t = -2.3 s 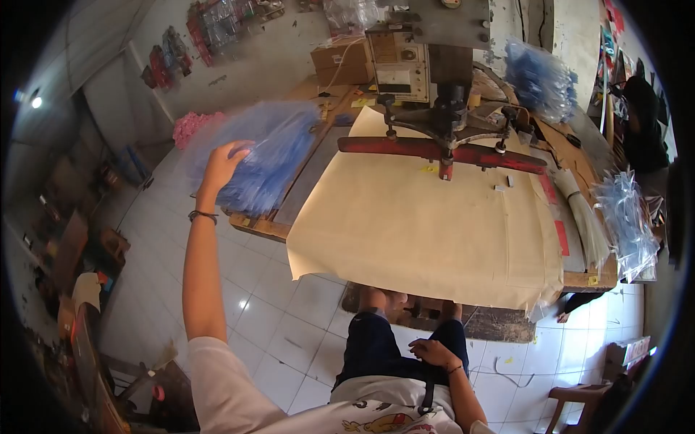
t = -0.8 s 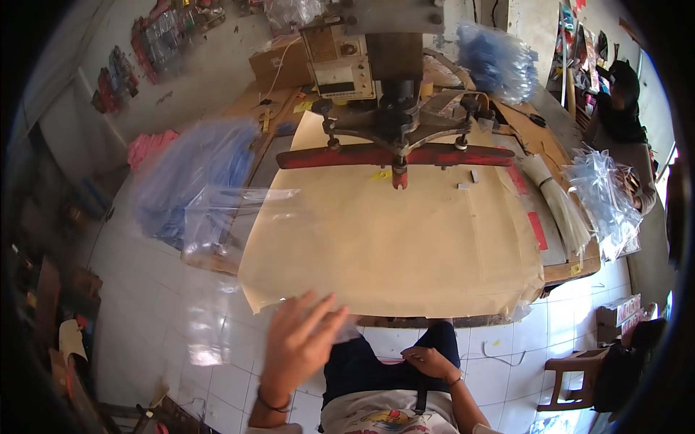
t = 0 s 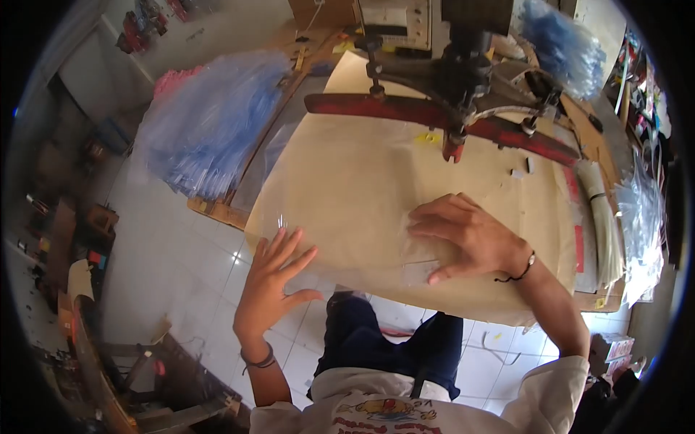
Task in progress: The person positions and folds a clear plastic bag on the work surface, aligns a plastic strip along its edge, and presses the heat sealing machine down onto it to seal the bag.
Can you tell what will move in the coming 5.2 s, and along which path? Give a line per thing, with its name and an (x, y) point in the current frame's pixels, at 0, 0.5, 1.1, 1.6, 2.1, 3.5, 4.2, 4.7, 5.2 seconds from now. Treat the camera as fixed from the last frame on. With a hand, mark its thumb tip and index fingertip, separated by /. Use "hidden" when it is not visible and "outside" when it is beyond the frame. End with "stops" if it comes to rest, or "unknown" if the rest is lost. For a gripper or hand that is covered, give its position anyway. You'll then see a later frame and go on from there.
clear plastic bag: (342, 212) (349, 191) (339, 189) (353, 178) (354, 181) (350, 180) (357, 182) (363, 192) (366, 192)
left hand: (320, 299)/(312, 248) (309, 253)/(307, 219) (285, 236)/(293, 223) (287, 223)/(296, 216) (288, 222)/(301, 206) (292, 229)/(283, 226) (291, 238)/(290, 234) (319, 259)/(302, 214) (315, 256)/(301, 216)
right hand: (430, 275)/(418, 234) (434, 243)/(425, 211) (421, 230)/(419, 216) (428, 214)/(434, 216) (430, 215)/(436, 216) (439, 205)/(443, 209) (443, 204)/(446, 208) (440, 195)/(444, 193) (444, 214)/(455, 209)

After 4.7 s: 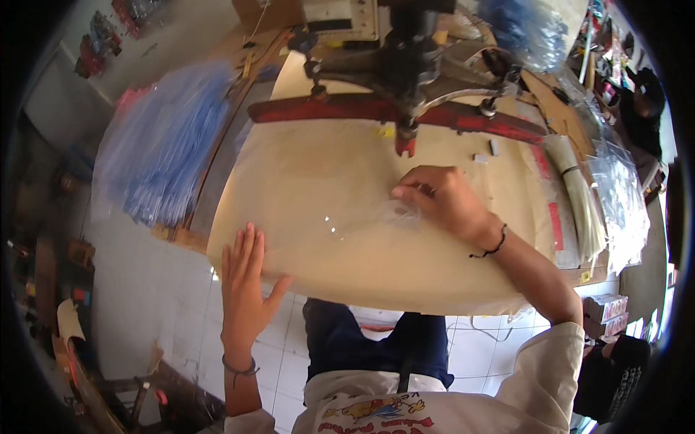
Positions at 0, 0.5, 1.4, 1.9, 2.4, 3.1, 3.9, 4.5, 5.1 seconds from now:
clear plastic bag: (315, 201) (318, 200) (320, 195) (322, 190) (304, 187) (304, 175) (310, 179) (312, 185) (308, 181)
left hand: (283, 274)/(258, 231) (277, 273)/(257, 233) (288, 268)/(250, 218) (305, 287)/(266, 232) (395, 216)/(403, 195) (364, 184)/(393, 165) (371, 187)/(395, 177) (367, 181)/(393, 162) (368, 180)/(391, 160)
right hand: (397, 194)/(402, 190) (402, 215)/(416, 205) (397, 220)/(406, 192) (402, 208)/(414, 175) (398, 214)/(405, 172) (400, 210)/(405, 194) (396, 214)/(405, 201) (396, 207)/(393, 188) (398, 211)/(388, 186)

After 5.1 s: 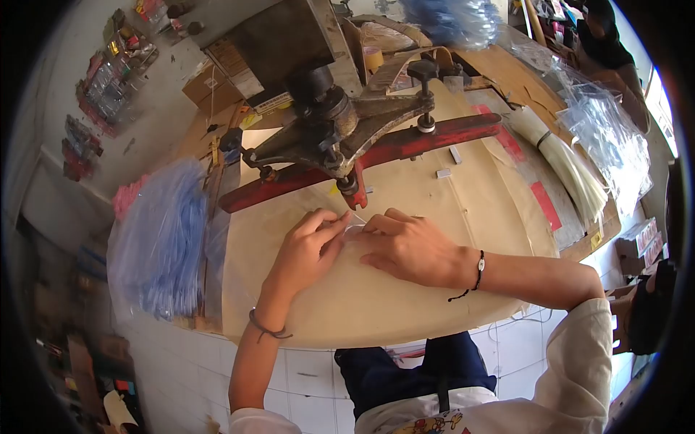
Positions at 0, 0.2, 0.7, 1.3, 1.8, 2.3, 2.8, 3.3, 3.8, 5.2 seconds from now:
clear plastic bag: (280, 258) (277, 259) (280, 261) (276, 261) (271, 256) (258, 271) (260, 281) (248, 317) outside (403, 333)
left hand: (337, 238)/(350, 214) (335, 238)/(349, 217) (334, 235)/(344, 221) (336, 236)/(344, 214) (337, 242)/(346, 220) (322, 267)/(329, 240) (269, 352)/(260, 334) (242, 370)/(236, 364) unknown
right hand: (368, 261)/(353, 240) (370, 262)/(354, 237) (365, 256)/(355, 223) (358, 257)/(355, 226) (359, 254)/(351, 222) (370, 257)/(372, 245) (372, 276)/(367, 260) (377, 305)/(359, 285) (438, 396)/(438, 115) (477, 243)/(468, 245)

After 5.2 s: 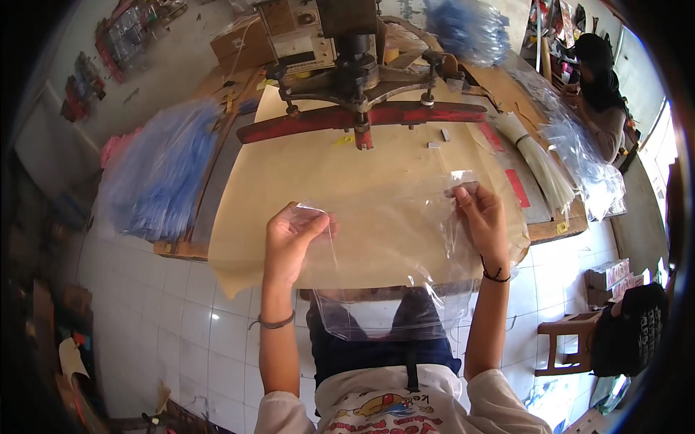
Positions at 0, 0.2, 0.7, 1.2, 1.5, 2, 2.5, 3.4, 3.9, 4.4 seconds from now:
clear plastic bag: (389, 258) (389, 263) (393, 264) (389, 264) (397, 261) (396, 269) (399, 274) (389, 277) (386, 260) (389, 257)
left hand: (326, 218)/(318, 215) (329, 217)/(319, 213) (322, 211)/(316, 200) (325, 211)/(323, 209) (323, 211)/(318, 207) (317, 207)/(316, 214) (316, 204)/(321, 210) (339, 187)/(335, 196) (340, 190)/(336, 193) (343, 194)/(337, 194)

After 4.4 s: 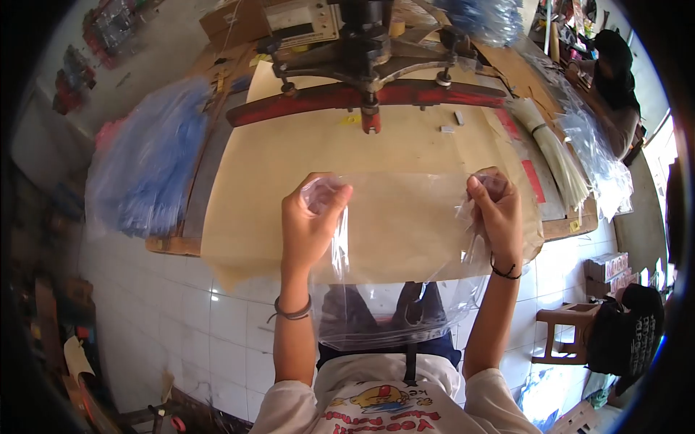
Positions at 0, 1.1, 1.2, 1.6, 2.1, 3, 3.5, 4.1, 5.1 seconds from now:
clear plastic bag: (400, 258) (397, 248) (396, 252) (397, 256) (395, 243) (397, 242) (396, 243) (397, 253) (393, 261)
left hand: (349, 187)/(341, 186) (332, 212)/(331, 205) (331, 217)/(331, 210) (335, 198)/(334, 200) unknown

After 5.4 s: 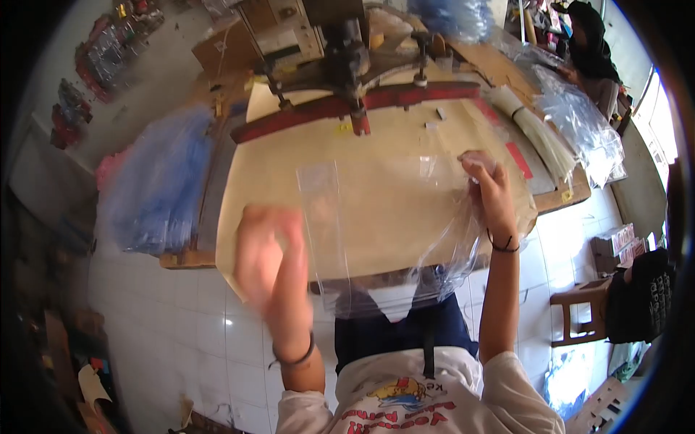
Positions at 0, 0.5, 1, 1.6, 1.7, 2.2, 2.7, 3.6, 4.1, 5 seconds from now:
clear plastic bag: (391, 233) (387, 241) (392, 240) (393, 229) (395, 237) (389, 236) (392, 233) (380, 213) (381, 262) (379, 249)
left hand: (301, 228)/(286, 215) (451, 430)/(466, 409) (488, 411)/(511, 386) (426, 255)/(407, 211) (328, 195)/(290, 176) (326, 181)/(324, 181) (335, 199)/(329, 189) (317, 190)/(314, 174) (310, 220)/(302, 181) (315, 217)/(306, 189)
right hand: (466, 163)/(459, 163) (459, 164)/(453, 164) (460, 163)/(454, 163) (461, 170)/(456, 170) (462, 165)/(455, 167) (445, 171)/(446, 176) (445, 178)/(450, 172) (449, 182)/(450, 155) (441, 185)/(423, 152) (430, 172)/(428, 160)

